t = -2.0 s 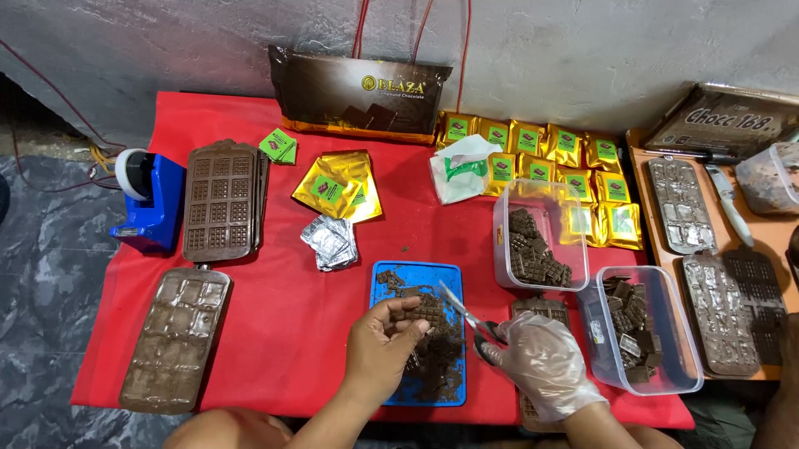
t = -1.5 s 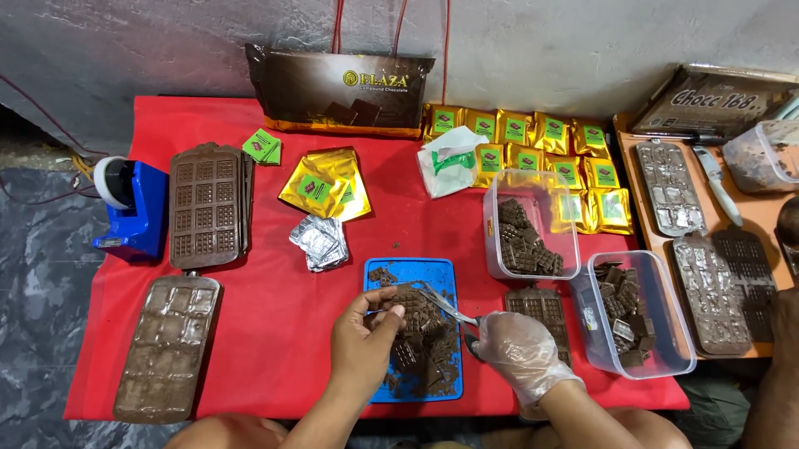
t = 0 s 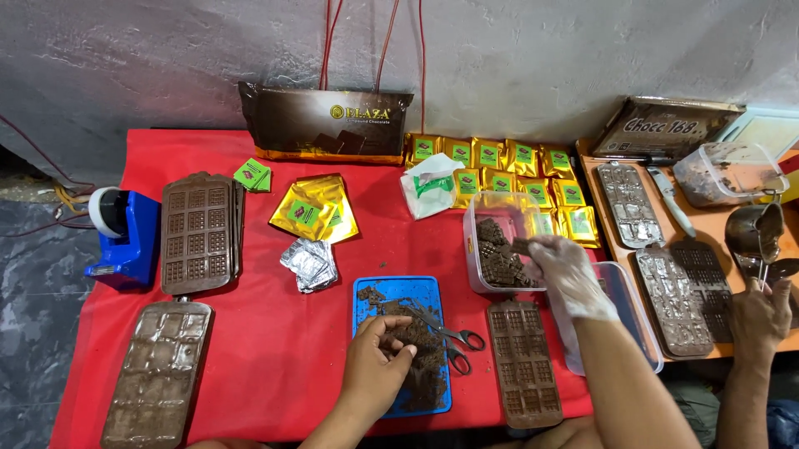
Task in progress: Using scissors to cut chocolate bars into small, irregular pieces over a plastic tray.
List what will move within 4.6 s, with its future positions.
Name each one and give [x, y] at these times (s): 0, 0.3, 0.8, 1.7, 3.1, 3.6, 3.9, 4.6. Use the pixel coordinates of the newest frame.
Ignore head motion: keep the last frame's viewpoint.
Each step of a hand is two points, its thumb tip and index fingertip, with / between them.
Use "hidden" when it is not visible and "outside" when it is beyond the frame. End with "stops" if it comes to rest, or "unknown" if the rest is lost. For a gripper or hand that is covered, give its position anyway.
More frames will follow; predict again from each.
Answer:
left hand: [410, 349]/[412, 324] [406, 336]/[401, 320] [377, 335]/[385, 309] [385, 354]/[388, 325] [404, 372]/[418, 318] [396, 359]/[398, 311] [399, 364]/[400, 318] [406, 363]/[405, 326]
right hand: [533, 247]/[529, 244] [500, 230]/[498, 227] [480, 288]/[476, 286] [463, 355]/[478, 350] [449, 358]/[477, 334] [451, 361]/[470, 327] [447, 362]/[473, 337] [456, 351]/[481, 335]

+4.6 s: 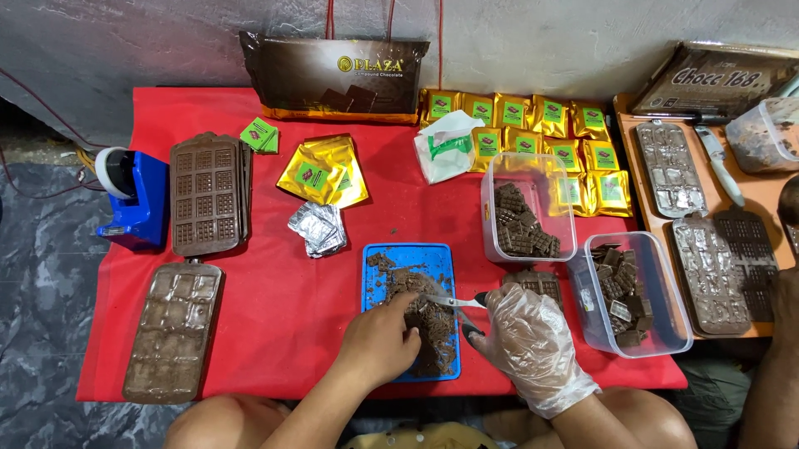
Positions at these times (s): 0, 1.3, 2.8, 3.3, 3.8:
black-handled scissors: [453, 303] [467, 288] [444, 332] [437, 331] [430, 330]
small molded chocolate piece: [412, 288] [410, 295] [396, 286] stops
left hand: [413, 331]/[413, 294] [393, 331]/[408, 305] [401, 293]/[401, 275] [404, 291]/[397, 271] [408, 296]/[399, 275]
right hand: [466, 321]/[493, 305] [481, 314]/[499, 291] [445, 349]/[440, 355] unknown

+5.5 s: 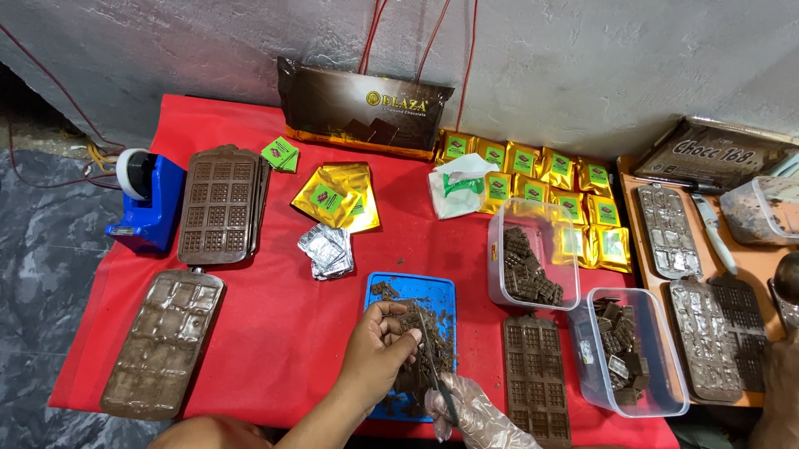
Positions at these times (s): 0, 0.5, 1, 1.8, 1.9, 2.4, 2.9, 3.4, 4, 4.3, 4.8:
left hand: [416, 330]/[407, 314] [413, 332]/[405, 313] [412, 333]/[405, 316] [403, 325]/[408, 298] [402, 325]/[404, 297] [410, 327]/[404, 308] [415, 327]/[406, 320] [412, 326]/[403, 317] [411, 325]/[403, 317] [410, 325]/[403, 316] [399, 324]/[403, 288]
right hand: [434, 392]/[433, 409] [437, 386]/[434, 409] [437, 380]/[434, 404] [444, 384]/[444, 397] [441, 387]/[441, 399] [428, 393]/[428, 408] [440, 392]/[435, 409] [437, 392]/[445, 408] stops

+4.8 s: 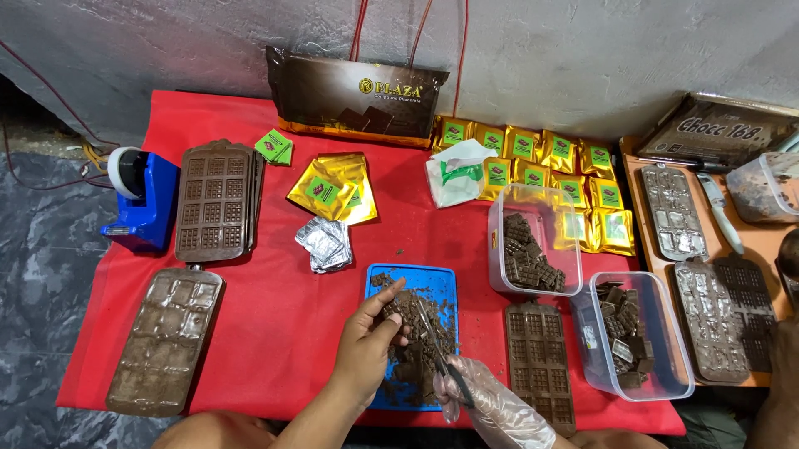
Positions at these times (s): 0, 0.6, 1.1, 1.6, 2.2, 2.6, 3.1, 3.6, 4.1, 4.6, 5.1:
left hand: [396, 316]/[399, 279] [404, 313]/[389, 287] [406, 315]/[394, 292] [405, 314]/[395, 297] [409, 316]/[401, 303] [409, 317]/[402, 303] [402, 315]/[407, 300] [397, 310]/[394, 294] [399, 312]/[394, 297] [402, 312]/[394, 302] [404, 312]/[396, 303]
right hand: [441, 379]/[443, 397] [441, 383]/[437, 400] [437, 384]/[440, 401] [438, 388]/[449, 396] [436, 384]/[445, 397] [433, 384]/[449, 393] [450, 372]/[458, 377] [443, 381]/[447, 399] [438, 378]/[439, 400] [437, 384]/[442, 398] [445, 384]/[435, 403]

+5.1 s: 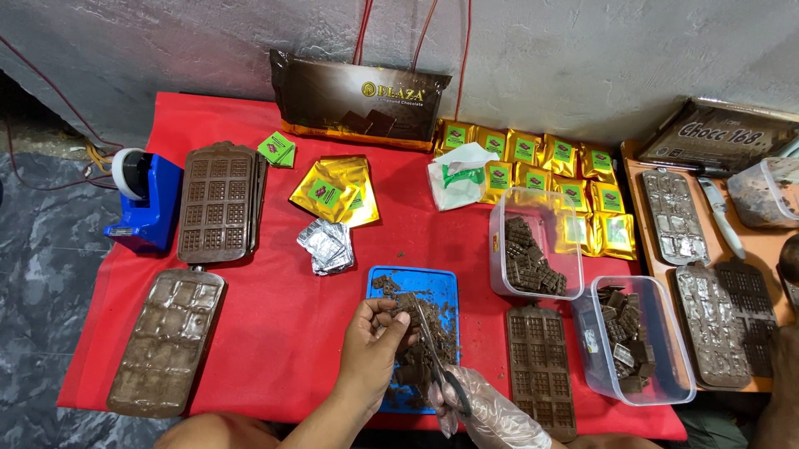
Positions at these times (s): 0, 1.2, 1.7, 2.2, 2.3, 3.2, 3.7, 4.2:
left hand: [404, 315]/[396, 306] [405, 317]/[396, 304] [407, 316]/[395, 308] [400, 310]/[397, 287] [400, 311]/[395, 290] [402, 312]/[396, 297] [406, 315]/[399, 298] [409, 316]/[403, 300]
right hand: [445, 388]/[435, 406] [440, 384]/[446, 398] [451, 374]/[455, 386] [450, 384]/[458, 387] [453, 383]/[455, 391] [456, 395]/[455, 395] [440, 387]/[444, 403] [435, 387]/[448, 398]

